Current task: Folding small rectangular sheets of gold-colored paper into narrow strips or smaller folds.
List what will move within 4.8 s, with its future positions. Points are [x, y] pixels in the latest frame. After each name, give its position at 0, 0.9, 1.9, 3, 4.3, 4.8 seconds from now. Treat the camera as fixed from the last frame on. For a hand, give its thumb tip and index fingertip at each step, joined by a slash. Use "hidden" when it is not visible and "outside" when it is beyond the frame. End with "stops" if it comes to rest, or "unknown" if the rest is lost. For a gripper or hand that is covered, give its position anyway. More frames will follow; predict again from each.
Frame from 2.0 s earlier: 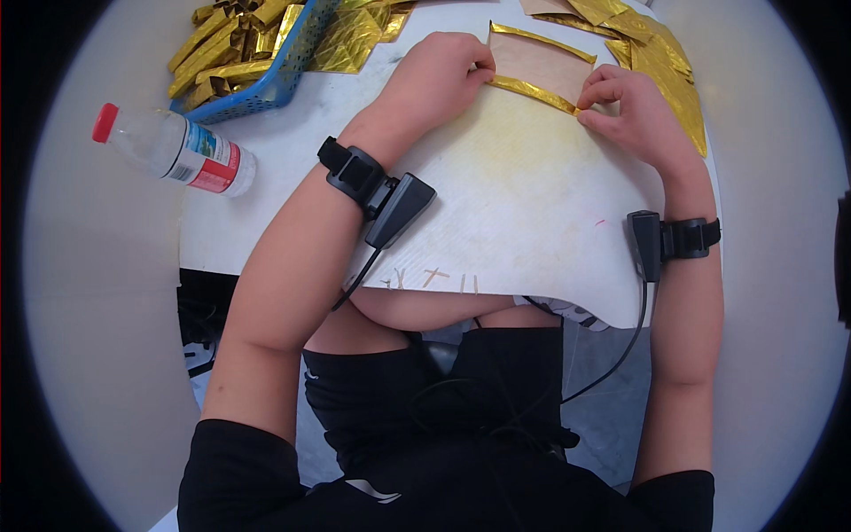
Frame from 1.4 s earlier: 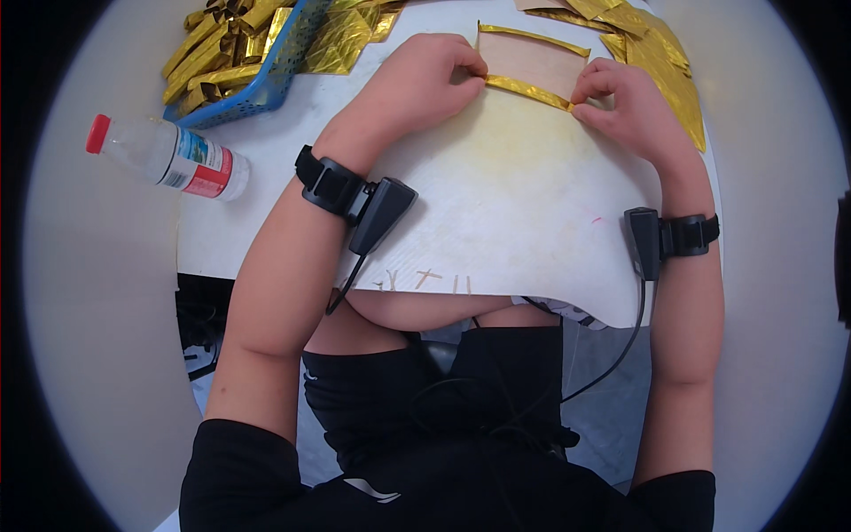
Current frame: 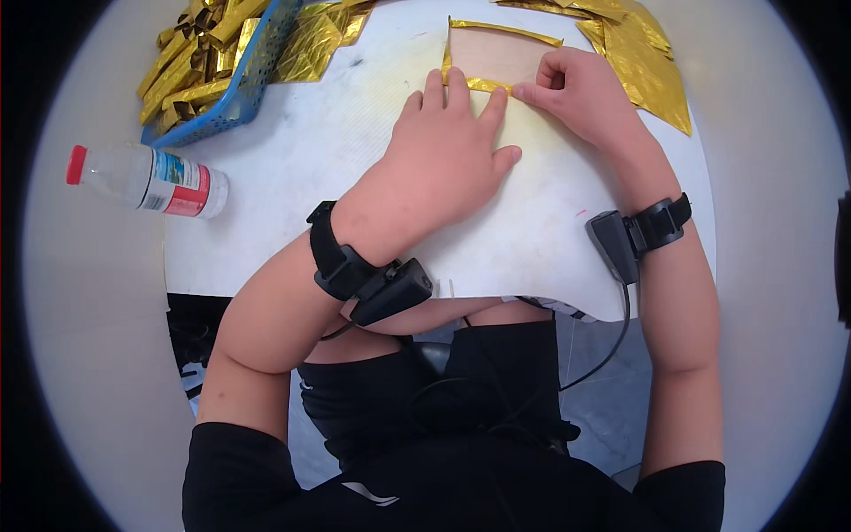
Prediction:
gold foil paper sheet: [499, 57] [509, 61] [508, 63] stops
left hand: [504, 150]/[492, 87] [445, 78]/[454, 73] [456, 75]/[455, 68] [456, 62]/[458, 52] [470, 68]/[466, 55] [471, 64]/[460, 64]
right hand: [525, 94]/[555, 96] [563, 108]/[559, 97] [565, 92]/[567, 89] [553, 70]/[550, 61] [556, 62]/[555, 55] [546, 58]/[544, 54]

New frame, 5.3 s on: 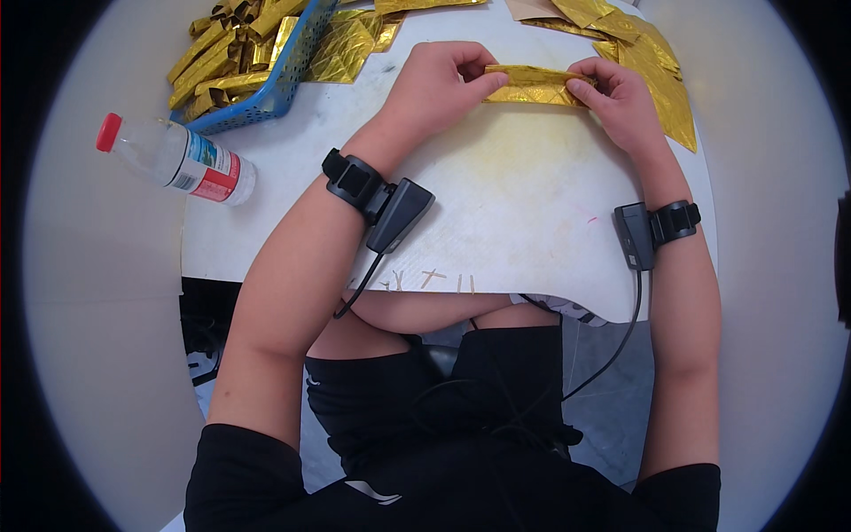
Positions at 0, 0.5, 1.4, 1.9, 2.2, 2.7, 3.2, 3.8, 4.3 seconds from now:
gold foil paper sheet: [533, 85] [534, 88] [535, 72] [536, 99] [534, 124] [527, 124] [528, 125] [531, 116] [530, 114]
left hand: [501, 77]/[493, 74] [496, 76]/[494, 73] [488, 54]/[487, 46] [499, 87]/[503, 81] [521, 109]/[528, 98] [519, 112]/[528, 105] [519, 110]/[542, 92] [520, 100]/[545, 76] [522, 101]/[547, 74]
right hand: [567, 81]/[565, 77] [574, 77]/[561, 71] [580, 65]/[573, 58] [571, 73]/[565, 67] [557, 84]/[550, 80] [554, 81]/[547, 92] [553, 80]/[552, 101] [562, 74]/[562, 98] [564, 71]/[562, 98]

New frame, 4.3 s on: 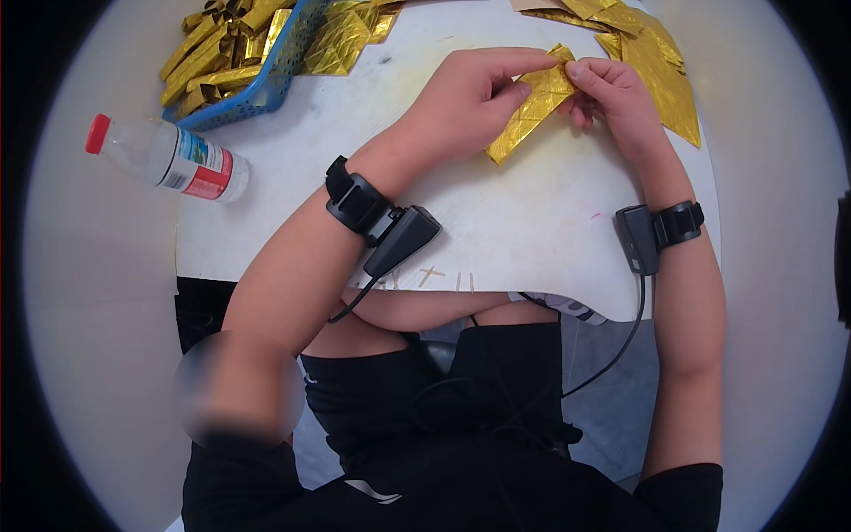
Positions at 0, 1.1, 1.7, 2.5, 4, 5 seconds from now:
gold foil paper sheet: [532, 106] [540, 97] [541, 100] [545, 93] [548, 90] [550, 88]
left hand: [523, 92]/[549, 66] [527, 79]/[550, 51] [535, 80]/[556, 50] [538, 82]/[554, 47] [527, 86]/[556, 46] [524, 86]/[558, 44]
right hand: [567, 62]/[565, 91] [579, 54]/[568, 91] [574, 53]/[559, 97] [564, 59]/[548, 110] [546, 84]/[546, 116] [538, 95]/[536, 113]

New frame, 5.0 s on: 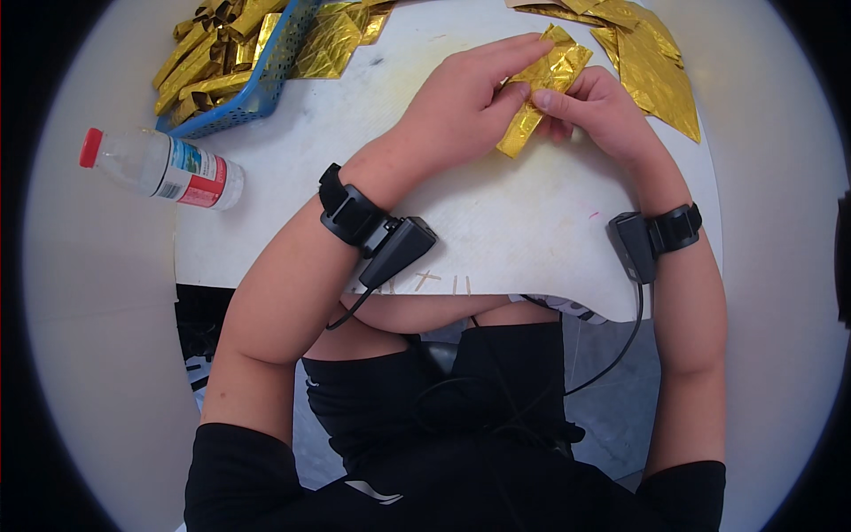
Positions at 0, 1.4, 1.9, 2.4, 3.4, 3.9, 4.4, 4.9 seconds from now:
gold foil paper sheet: [544, 86] [551, 54] [547, 49] [542, 41] [528, 94] [536, 67] [520, 71] [519, 72]
left hand: [518, 85]/[551, 42] [517, 97]/[549, 38] [519, 90]/[547, 45] [516, 83]/[542, 39] [483, 95]/[514, 98] [491, 56]/[501, 46] [476, 56]/[481, 43] [478, 58]/[480, 48]
right hand: [532, 94]/[531, 113] [539, 72]/[540, 100] [534, 87]/[537, 110] [531, 96]/[537, 118] [563, 56]/[553, 56] [586, 44]/[578, 41] [566, 57]/[559, 53] [554, 69]/[549, 53]

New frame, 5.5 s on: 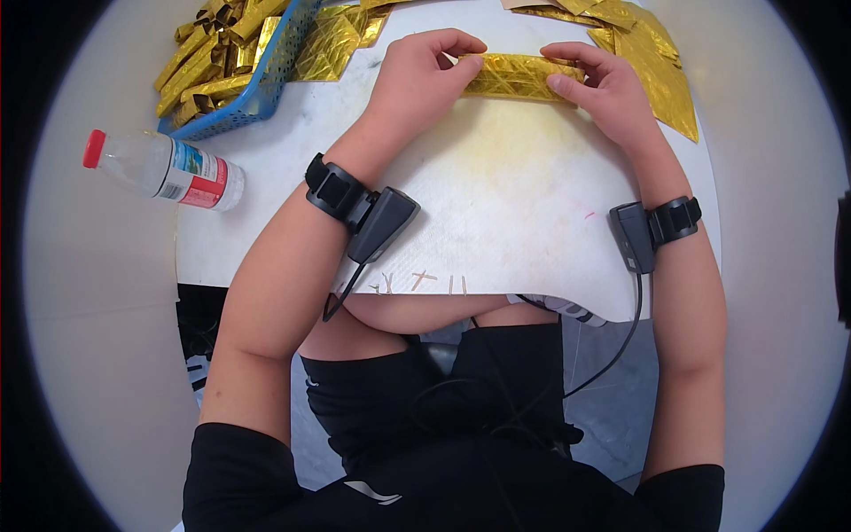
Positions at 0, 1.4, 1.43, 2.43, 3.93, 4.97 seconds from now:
gold foil paper sheet: [516, 76] [514, 56] [514, 55] [511, 53] [511, 59] [513, 60]
right hand: [547, 79]/[542, 56] [557, 75]/[559, 66] [559, 74]/[560, 65] [564, 73]/[563, 63] [554, 85]/[554, 77] [553, 84]/[554, 79]

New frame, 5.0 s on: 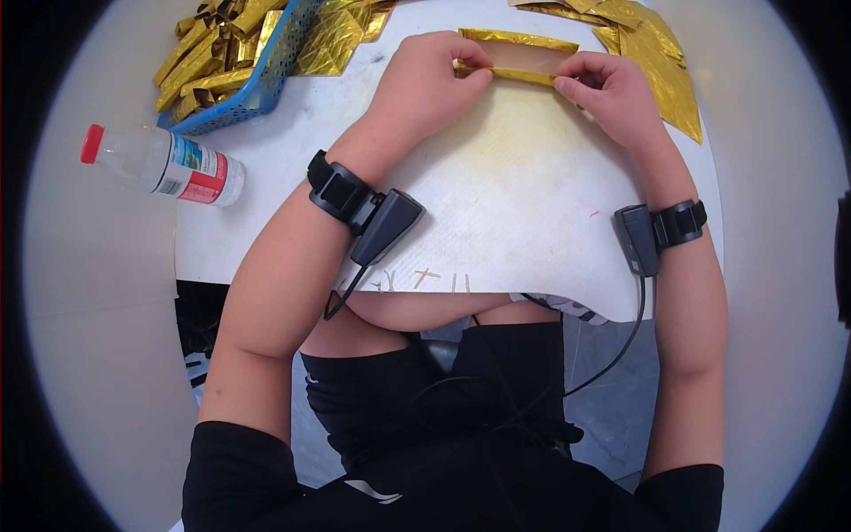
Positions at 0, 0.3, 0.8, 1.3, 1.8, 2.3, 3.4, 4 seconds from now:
left hand: [486, 74]/[482, 64] [465, 57]/[458, 50] [474, 64]/[470, 57] [479, 69]/[476, 56] [479, 67]/[482, 56] [487, 68]/[487, 53] [487, 62]/[487, 55] [478, 79]/[479, 67]

